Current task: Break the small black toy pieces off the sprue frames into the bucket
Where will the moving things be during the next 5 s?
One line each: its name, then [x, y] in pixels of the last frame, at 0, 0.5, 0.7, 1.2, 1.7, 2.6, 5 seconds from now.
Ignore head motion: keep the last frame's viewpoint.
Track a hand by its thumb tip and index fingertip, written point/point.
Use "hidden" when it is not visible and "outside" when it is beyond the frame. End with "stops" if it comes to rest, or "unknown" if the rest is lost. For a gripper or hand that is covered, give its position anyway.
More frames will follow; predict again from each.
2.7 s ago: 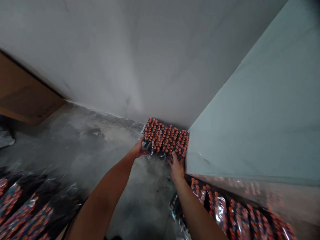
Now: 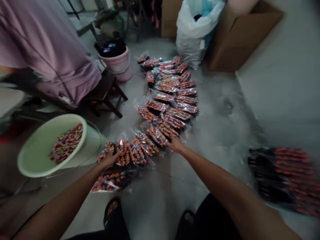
bunch of bagged black and orange toys: [142, 144] [146, 143] [146, 144] [148, 144] [150, 144] [159, 150] [237, 169]
right hand: [165, 141]/[164, 132] [162, 143]/[163, 135] [160, 143]/[162, 134] [166, 143]/[164, 136] [170, 129]/[174, 126] [175, 139]/[174, 131] [247, 144]/[247, 141]

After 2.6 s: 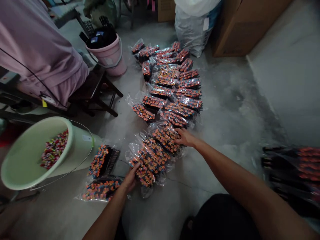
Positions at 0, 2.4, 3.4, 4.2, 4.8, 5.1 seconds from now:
bunch of bagged black and orange toys: [156, 152] [246, 172] [255, 155] stops
left hand: [140, 163]/[142, 162] [274, 213]/[262, 207] [202, 142]/[198, 141] [158, 111]/[167, 120] [166, 118]/[172, 122] [172, 117]/[176, 120]
right hand: [173, 141]/[173, 131] [259, 144]/[259, 140] [233, 145]/[228, 138] [196, 79]/[197, 77] [182, 79]/[185, 75] [187, 83]/[188, 81]

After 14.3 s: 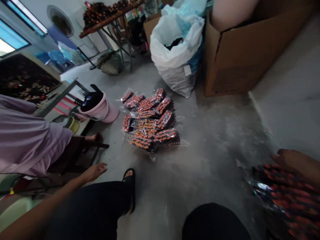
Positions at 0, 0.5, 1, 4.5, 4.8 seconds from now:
left hand: [112, 168]/[109, 169] [143, 124]/[146, 121] [151, 121]/[149, 126] [192, 163]/[196, 160] unknown

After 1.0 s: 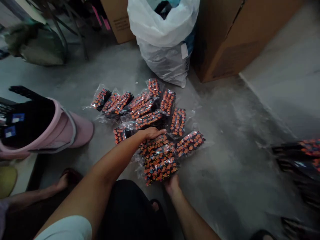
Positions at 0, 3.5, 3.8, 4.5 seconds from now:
left hand: [166, 130]/[159, 137] [246, 170]/[246, 164] unknown

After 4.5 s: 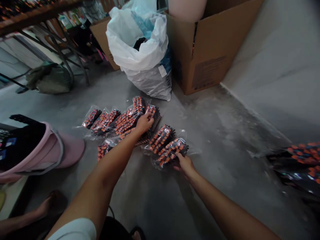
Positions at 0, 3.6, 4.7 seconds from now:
left hand: [156, 123]/[154, 119] [129, 146]/[129, 137] [132, 139]/[125, 126]
right hand: [176, 153]/[175, 154] [184, 146]/[185, 144] [161, 116]/[163, 122]

